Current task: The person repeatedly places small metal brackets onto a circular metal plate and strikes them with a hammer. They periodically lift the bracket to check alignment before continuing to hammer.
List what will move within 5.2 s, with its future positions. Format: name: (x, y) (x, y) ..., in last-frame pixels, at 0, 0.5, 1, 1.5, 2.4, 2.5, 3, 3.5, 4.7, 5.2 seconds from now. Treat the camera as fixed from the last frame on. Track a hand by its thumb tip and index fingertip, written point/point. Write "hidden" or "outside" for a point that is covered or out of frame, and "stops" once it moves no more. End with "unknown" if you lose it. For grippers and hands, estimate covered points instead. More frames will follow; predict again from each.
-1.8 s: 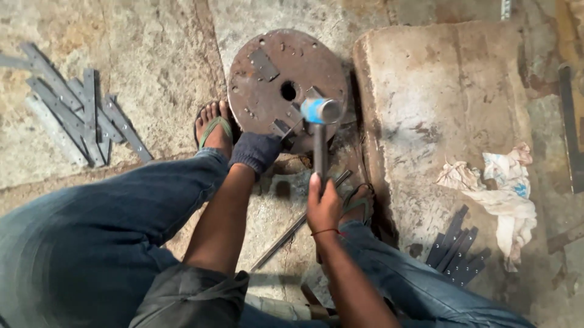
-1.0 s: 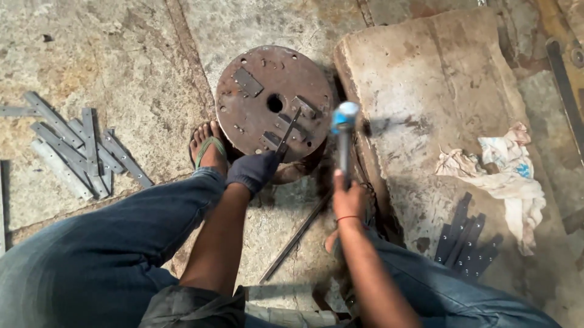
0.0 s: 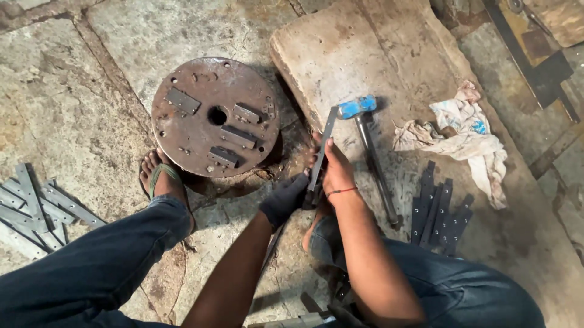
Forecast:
flat gray metal bracket with holes: (321, 155) (315, 133) (333, 111) (307, 124) (314, 122) (314, 122) (316, 120) (315, 122) (311, 132) (311, 131)
long steel straightedge bar: (275, 241) (282, 211) (283, 150) (290, 127) (299, 136) stops
left hand: (306, 177)/(312, 187) (275, 210)/(263, 209) (283, 133)/(285, 130) (291, 95)/(296, 75) (296, 90)/(299, 75) stops
right hand: (330, 140)/(315, 136) (317, 131)/(318, 119) (333, 113)/(336, 96) (312, 123)/(313, 101) (317, 124)/(320, 101) (317, 125)/(320, 101) (319, 124)/(320, 99) (319, 125)/(319, 100) (314, 127)/(326, 98) (316, 125)/(326, 97)

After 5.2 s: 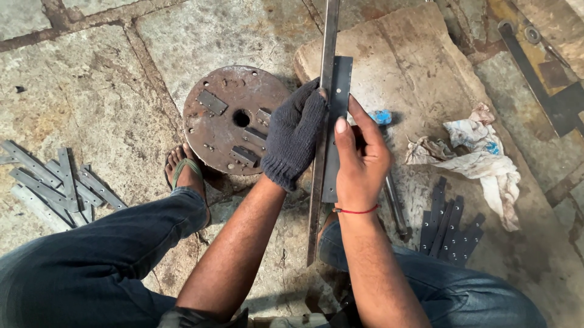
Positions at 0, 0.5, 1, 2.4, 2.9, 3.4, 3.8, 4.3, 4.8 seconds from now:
long steel straightedge bar: (324, 114) (324, 114) (322, 112) (321, 114) (319, 114) (318, 115) (315, 122) stops
left hand: (324, 92)/(329, 82) (323, 91)/(329, 84) (324, 92)/(328, 83) (323, 92)/(327, 85) (321, 94)/(326, 85) (320, 95)/(325, 86) (318, 105)/(319, 97) (319, 103)/(322, 99) (318, 101)/(319, 94)
right hand: (340, 124)/(350, 101) (340, 124)/(350, 101) (344, 125)/(352, 100) (342, 125)/(350, 102) (341, 125)/(349, 102) (341, 126)/(348, 103) (337, 130)/(342, 109) stops

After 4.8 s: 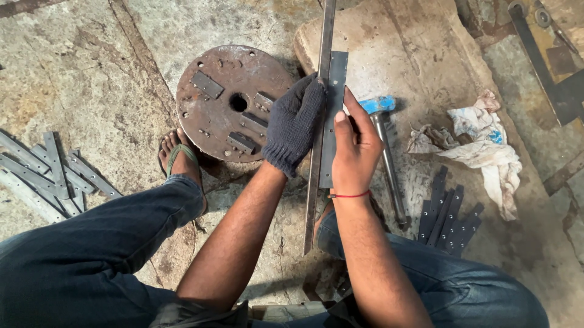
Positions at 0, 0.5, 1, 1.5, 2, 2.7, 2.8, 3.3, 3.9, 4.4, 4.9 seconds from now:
blue-headed hammer: (388, 157) (388, 157) (388, 157) (388, 157) (388, 157) (388, 157) (388, 157) (395, 149) (319, 143) (281, 158) (284, 155)
flat gray metal bracket with holes: (332, 119) (331, 121) (329, 121) (327, 122) (315, 128) (270, 156) (265, 154) (258, 151) (257, 147) (257, 149) (259, 144)
long steel straightedge bar: (320, 109) (320, 109) (318, 109) (316, 110) (300, 202) (286, 216) stops
left hand: (321, 85)/(322, 77) (319, 84)/(322, 77) (317, 86)/(321, 79) (315, 88)/(319, 82) (311, 181)/(306, 182) (259, 172)/(249, 162) (249, 170)/(242, 168) (244, 172)/(237, 173) (245, 169)/(240, 172) (243, 170)/(239, 174) (243, 168)/(244, 169)
right hand: (339, 115)/(347, 92) (337, 116)/(345, 93) (335, 116)/(343, 93) (333, 117)/(341, 95) (315, 139)/(324, 120) (282, 151)/(276, 146) (290, 149)/(288, 138) (386, 162)/(405, 153) (319, 157)/(329, 169) (285, 177)/(297, 184) (286, 175)/(298, 182)

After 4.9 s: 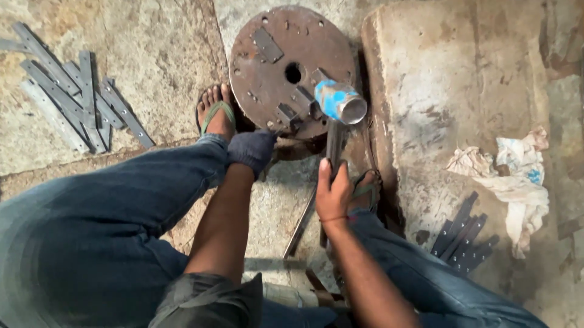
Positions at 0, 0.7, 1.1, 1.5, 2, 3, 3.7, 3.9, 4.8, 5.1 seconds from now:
blue-headed hammer: (334, 148) (316, 145) (311, 146) (313, 146) (314, 143) (311, 149) (331, 140) (320, 142) (312, 147) (314, 148)
left hand: (269, 140)/(268, 140) (275, 137)/(275, 138) (280, 133)/(276, 136) (277, 135)/(275, 135) (269, 137)/(268, 137) (273, 132)/(272, 135) (286, 128)/(284, 129) (282, 130)/(280, 132) (269, 140)/(269, 141) (267, 142)/(266, 145)
right hand: (320, 163)/(326, 172) (312, 167)/(319, 175) (309, 165)/(316, 172) (311, 163)/(318, 172) (314, 158)/(321, 164) (306, 165)/(315, 177) (319, 157)/(324, 164) (314, 159)/(323, 168) (308, 162)/(318, 170) (309, 163)/(317, 170)

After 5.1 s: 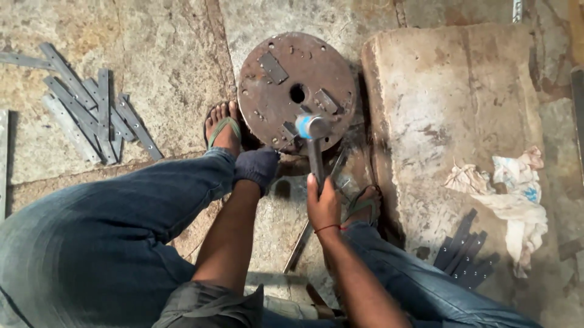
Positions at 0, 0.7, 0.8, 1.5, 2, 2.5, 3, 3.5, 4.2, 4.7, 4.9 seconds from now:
blue-headed hammer: (316, 164) (322, 160) (330, 160) (318, 161) (326, 160) (415, 178) (418, 180) (433, 207) stops
flat gray metal bracket with holes: (291, 141) (292, 134) (295, 133) (297, 135) (298, 134) (320, 118) (355, 123) (379, 153) (398, 155) (419, 149) (409, 150)
long steel straightedge bar: (308, 224) (308, 224) (308, 224) (308, 224) (308, 224) (308, 224) (308, 224) (308, 224) (314, 213) (402, 152) (437, 143)
left hand: (270, 159)/(270, 161) (279, 147)/(277, 150) (280, 145)/(278, 148) (283, 143)/(282, 145) (284, 146)/(282, 148) (315, 143)/(310, 156) (346, 147)/(345, 166) (362, 170)/(363, 190) (311, 216)/(305, 203) (383, 148)/(392, 132) (403, 137)/(411, 117)
right hand: (311, 178)/(319, 185) (317, 177)/(320, 186) (321, 175)/(325, 184) (313, 175)/(320, 183) (320, 176)/(325, 186) (402, 188)/(410, 190) (412, 191)/(421, 186) (392, 148)/(373, 137) (405, 150)/(403, 147) (428, 144)/(424, 143) (418, 144)/(414, 142)

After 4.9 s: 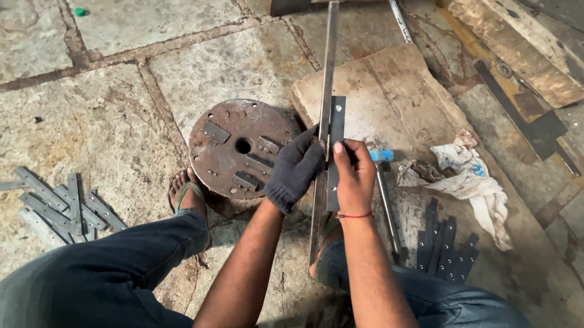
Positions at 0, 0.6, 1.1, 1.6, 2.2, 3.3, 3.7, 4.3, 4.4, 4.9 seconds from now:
flat gray metal bracket with holes: (335, 153) (334, 149) (336, 147) (335, 148) (356, 143) (331, 148) stops
left hand: (320, 144)/(325, 128) (322, 139)/(325, 126) (324, 137)/(326, 123) (323, 138)/(325, 124) (318, 133)/(324, 121) stops
right hand: (338, 146)/(337, 146) (336, 143)/(336, 144) (337, 142)/(338, 143) (336, 142)/(335, 142) (355, 137)/(353, 130) (335, 142)/(338, 124) stops

